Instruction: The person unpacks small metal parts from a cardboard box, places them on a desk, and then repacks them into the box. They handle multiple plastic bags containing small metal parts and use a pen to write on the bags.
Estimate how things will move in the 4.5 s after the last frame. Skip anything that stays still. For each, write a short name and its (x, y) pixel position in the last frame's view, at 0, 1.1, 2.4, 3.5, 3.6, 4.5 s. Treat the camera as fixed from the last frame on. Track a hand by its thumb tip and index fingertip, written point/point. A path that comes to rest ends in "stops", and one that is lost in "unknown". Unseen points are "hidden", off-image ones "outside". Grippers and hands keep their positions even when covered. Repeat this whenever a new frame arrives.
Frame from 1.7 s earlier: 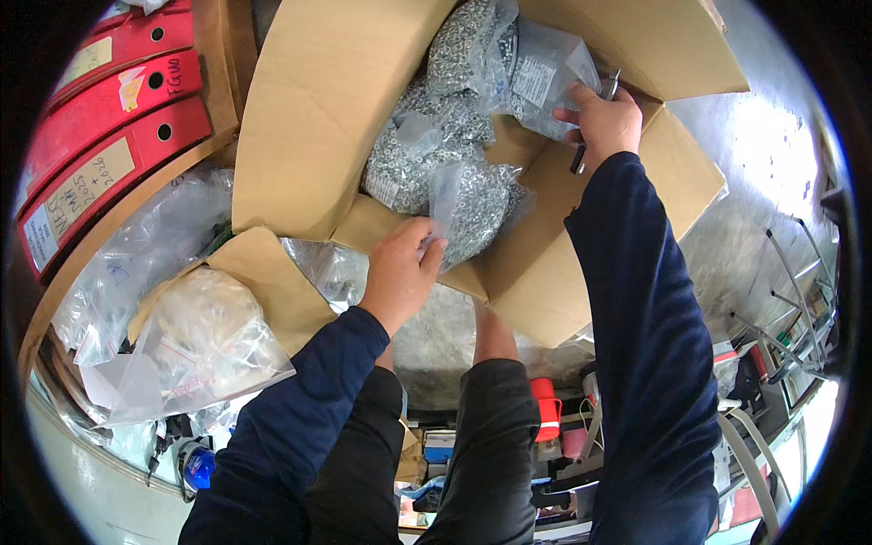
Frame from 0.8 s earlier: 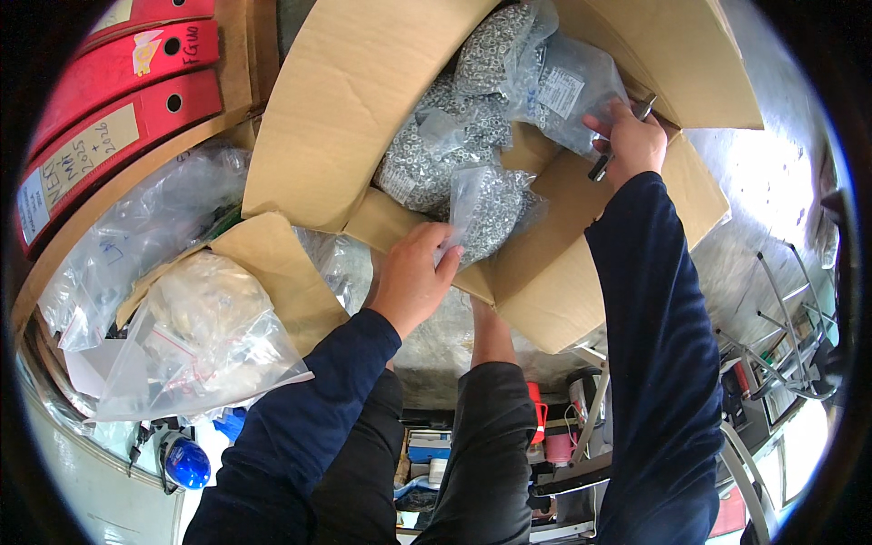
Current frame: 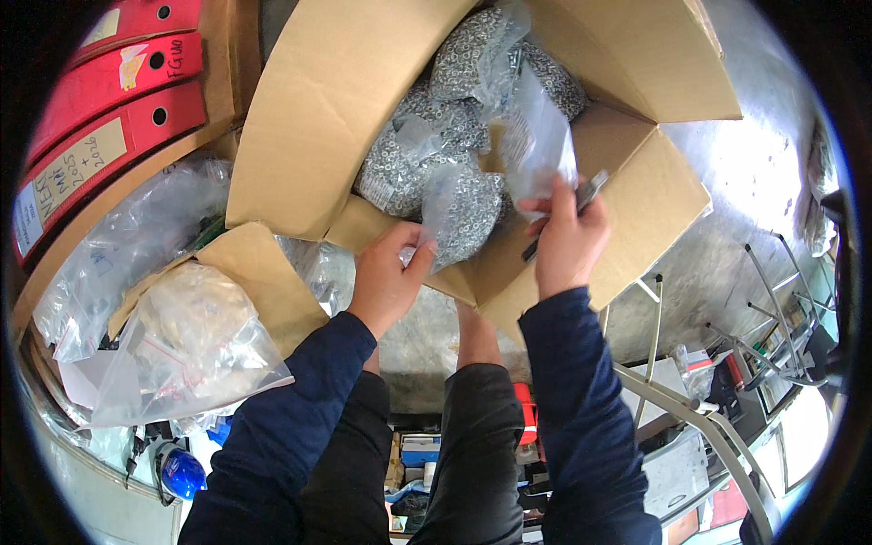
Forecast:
black pen-like tool: (567, 214) (495, 304) hidden outside outside outside
labelled plastic bag with a few metal nuts: (537, 143) (440, 221) hidden outside outside outside
bag of metal nuts with blue writing: (461, 211) (507, 202) stops
left hand: (432, 244)/(425, 239) (400, 239)/(410, 235) unknown
right hand: (561, 178)/(553, 177) (478, 290)/(489, 270) unknown

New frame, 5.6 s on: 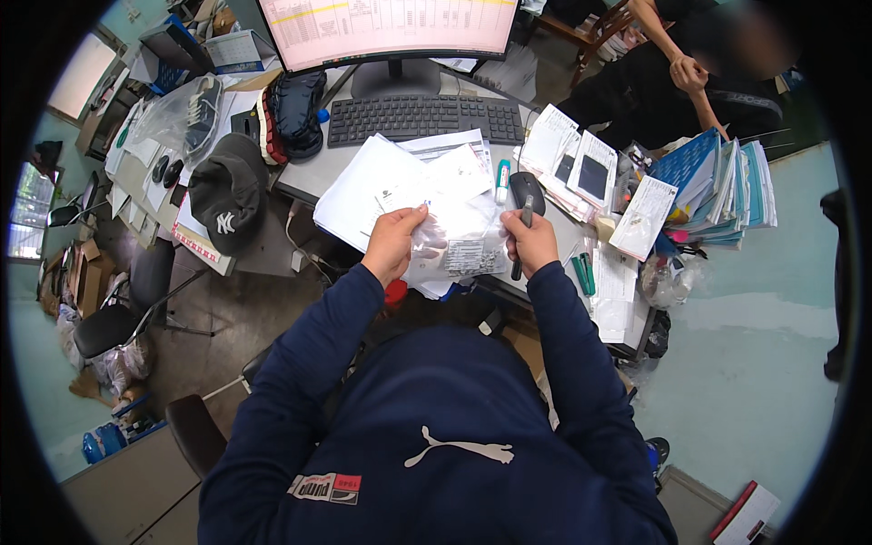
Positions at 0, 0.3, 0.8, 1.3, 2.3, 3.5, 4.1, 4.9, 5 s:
black pen-like tool: (522, 243) (515, 244) (492, 245) (539, 233) (390, 381) (325, 471) (332, 466) (348, 448) (349, 447)
labelled plastic bag with a few metal nuts: (461, 243) (448, 241) (430, 234) (449, 220) (390, 413) (331, 478) (346, 470) stops
bag of metal nuts with blue writing: hidden hidden hidden hidden (371, 469) (371, 469) (371, 469) (358, 453) (357, 453)
left hand: (423, 208)/(435, 219) (414, 205)/(425, 215) (388, 179)/(408, 189) (389, 196)/(395, 196) (386, 438)/(384, 431) (438, 472)/(441, 473) (437, 462)/(439, 461) (432, 464)/(433, 465) (428, 464)/(426, 465)
right hand: (506, 214)/(503, 223) (502, 212)/(496, 218) (467, 236)/(463, 233) (516, 208)/(508, 207) (390, 389)/(385, 387) (329, 479)/(331, 474) (341, 472)/(338, 468) (352, 451)/(354, 447) (353, 450)/(354, 447)

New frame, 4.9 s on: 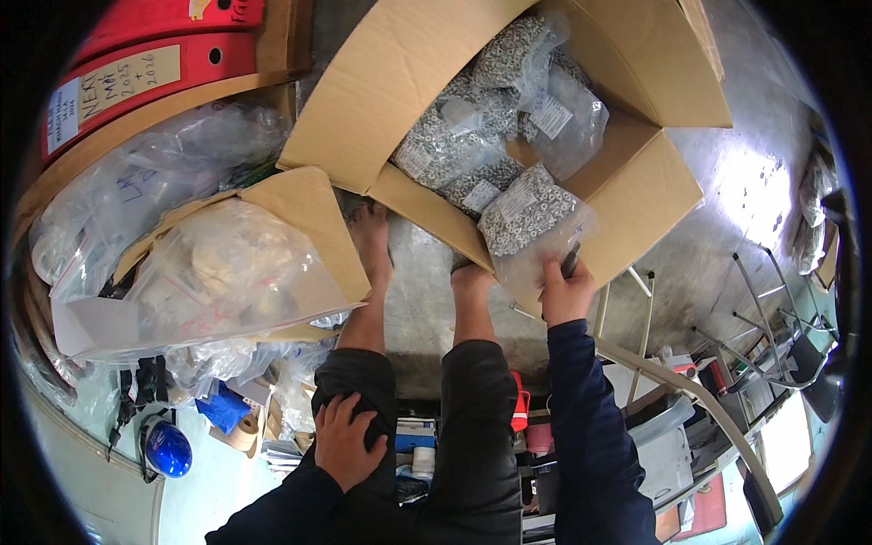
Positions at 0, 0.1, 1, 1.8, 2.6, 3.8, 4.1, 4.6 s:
black pen-like tool: (561, 274) (560, 282) hidden (555, 361) (562, 382) outside outside outside
bag of metal nuts with blue writing: (531, 225) (534, 228) (544, 250) (543, 277) (544, 305) outside outside outside
plastic bag full of metal nuts: (480, 185) (480, 185) (480, 185) (492, 180) (514, 196) hidden outside outside
left hand: (380, 440)/(372, 417) (386, 430)/(381, 407) (526, 210)/(519, 202) (470, 160)/(465, 153) (492, 204)/(490, 204) unknown
right hand: (550, 257)/(544, 261) (550, 262)/(545, 265) (573, 299)/(567, 279) (552, 337)/(545, 313) (551, 365)/(544, 343) outside outside outside

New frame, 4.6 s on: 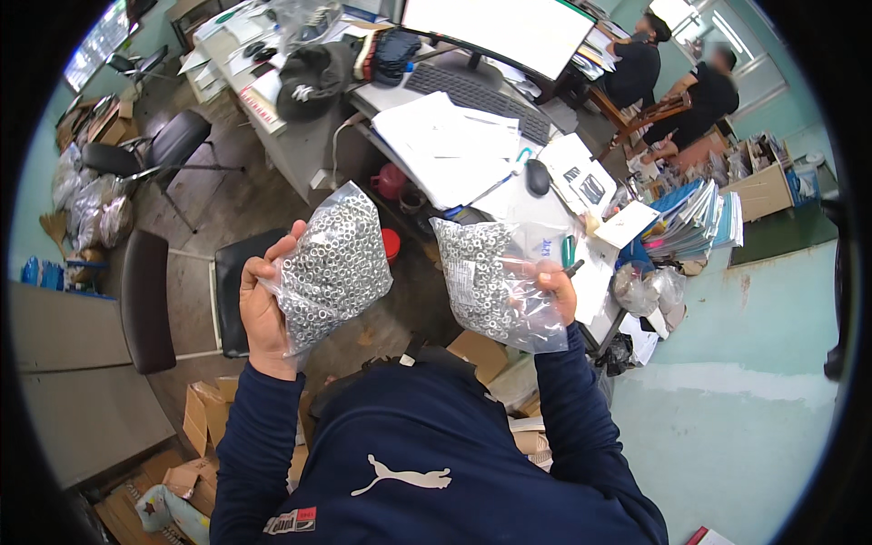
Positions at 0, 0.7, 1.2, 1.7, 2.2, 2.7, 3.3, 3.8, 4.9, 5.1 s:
black pen-like tool: (563, 278) (565, 249) (575, 262) (572, 245) (641, 231) (488, 200) (454, 170) (454, 169) (454, 154) (483, 158)
bag of metal nuts with blue writing: (495, 279) (528, 227) (539, 238) (541, 226) (552, 185) (426, 133) (411, 138) (409, 144) stops
plastic bag full of metal nuts: (334, 268) (471, 191) (495, 195) (496, 181) (480, 176) stops
left hand: (270, 265)/(270, 275) (466, 178)/(470, 175) (482, 177)/(487, 173) (514, 167)/(527, 161) (558, 149)/(557, 166) (404, 109)/(414, 118) (417, 122)/(421, 111) (434, 122)/(432, 131) stops
right hand: (548, 276)/(520, 273) (555, 238)/(554, 243) (567, 243)/(562, 248) (563, 231)/(558, 231) (632, 216)/(630, 213) (485, 198)/(486, 184) (453, 165)/(446, 171) (452, 166)/(450, 160) (449, 142)/(451, 149) (467, 143)/(475, 148)

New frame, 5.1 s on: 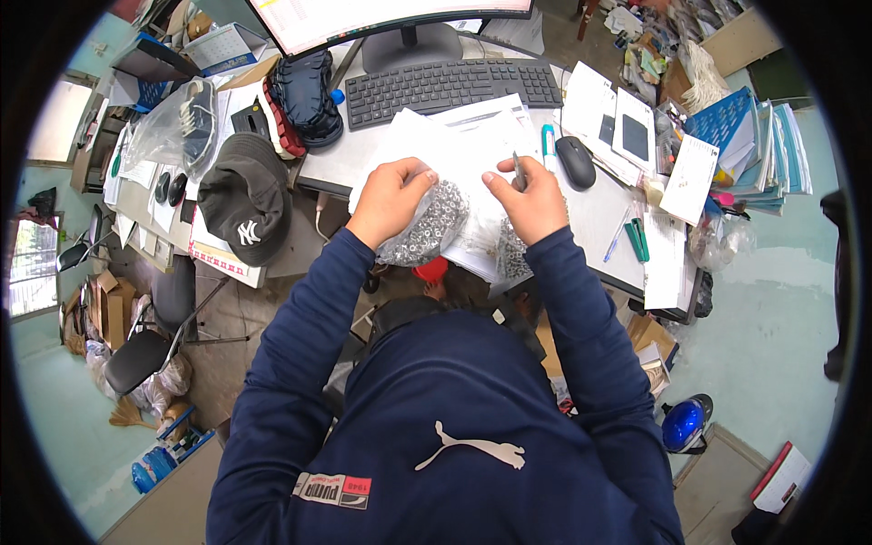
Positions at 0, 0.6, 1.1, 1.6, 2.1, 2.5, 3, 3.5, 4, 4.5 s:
black pen-like tool: (522, 188) (462, 180) (451, 168) (455, 160) (457, 165) (457, 172) (458, 178) stops
left hand: (431, 176)/(430, 183) (425, 196)/(418, 184) (419, 175)/(422, 178) (414, 163)/(419, 162) (413, 151)/(417, 156) (414, 160)/(417, 162) (415, 166)/(419, 166) (412, 170)/(404, 164) (410, 173)/(407, 169) (413, 174)/(408, 172)
right hand: (494, 181)/(502, 174) (438, 193)/(443, 183) (429, 179)/(437, 177) (429, 168)/(433, 165) (429, 164)/(432, 165) (427, 164)/(430, 166) (426, 169)/(428, 167) (424, 171)/(428, 171) stops

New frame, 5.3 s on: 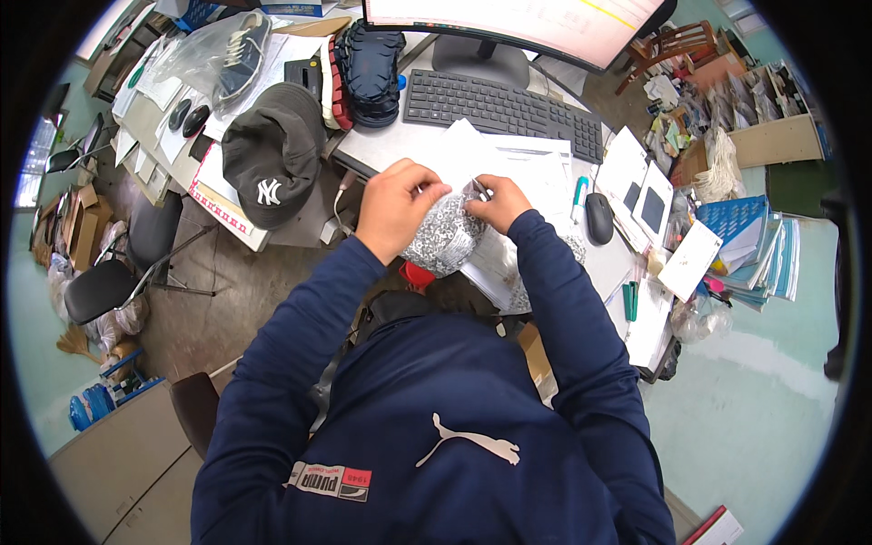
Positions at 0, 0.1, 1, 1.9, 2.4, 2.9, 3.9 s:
left hand: (443, 191)/(436, 184) (448, 198)/(436, 192) (397, 139)/(408, 133) (449, 185)/(446, 185) (447, 173)/(447, 177) (447, 173)/(449, 179) (449, 196)/(453, 193)
right hand: (469, 207)/(473, 194) (468, 204)/(473, 194) (469, 187)/(474, 190) (454, 185)/(462, 185) (453, 172)/(463, 174) (454, 180)/(461, 178) (458, 196)/(464, 196)

